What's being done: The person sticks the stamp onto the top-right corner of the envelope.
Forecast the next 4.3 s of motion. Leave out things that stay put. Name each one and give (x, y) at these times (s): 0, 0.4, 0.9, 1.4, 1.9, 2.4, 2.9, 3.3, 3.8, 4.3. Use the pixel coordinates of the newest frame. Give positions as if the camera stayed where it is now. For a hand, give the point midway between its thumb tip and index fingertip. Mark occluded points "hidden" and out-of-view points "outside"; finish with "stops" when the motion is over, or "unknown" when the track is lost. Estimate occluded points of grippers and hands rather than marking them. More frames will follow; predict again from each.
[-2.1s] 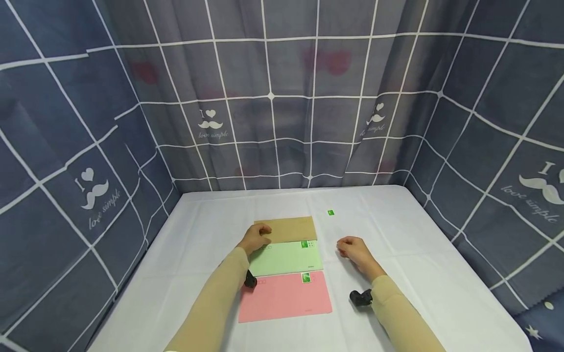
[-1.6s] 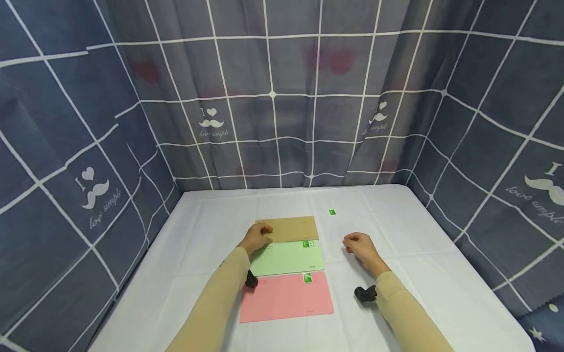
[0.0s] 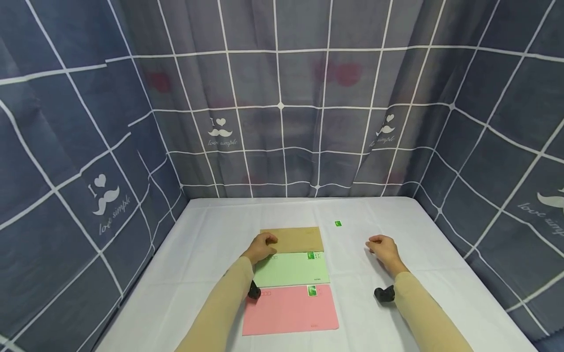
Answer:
right hand: (369, 244) (366, 241) (363, 238) (358, 234) (352, 231) (347, 228) stops

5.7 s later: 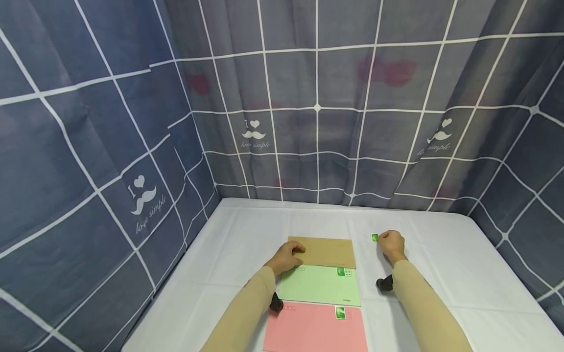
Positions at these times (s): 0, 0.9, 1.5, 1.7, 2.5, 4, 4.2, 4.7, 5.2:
small green postage stamp: (375, 238) (376, 237) (371, 236) (370, 237) (362, 236) (349, 237) (347, 237) (345, 238) (343, 239)
right hand: (383, 243) (381, 241) (376, 240) (375, 240) (366, 239) (353, 240) (350, 240) (348, 240) (346, 242)

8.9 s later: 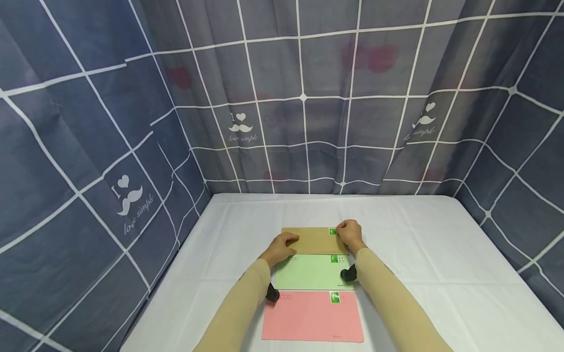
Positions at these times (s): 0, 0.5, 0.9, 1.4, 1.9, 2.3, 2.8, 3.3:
right hand: (337, 233) (337, 232) (336, 232) (336, 232) (336, 231) (330, 241) stops

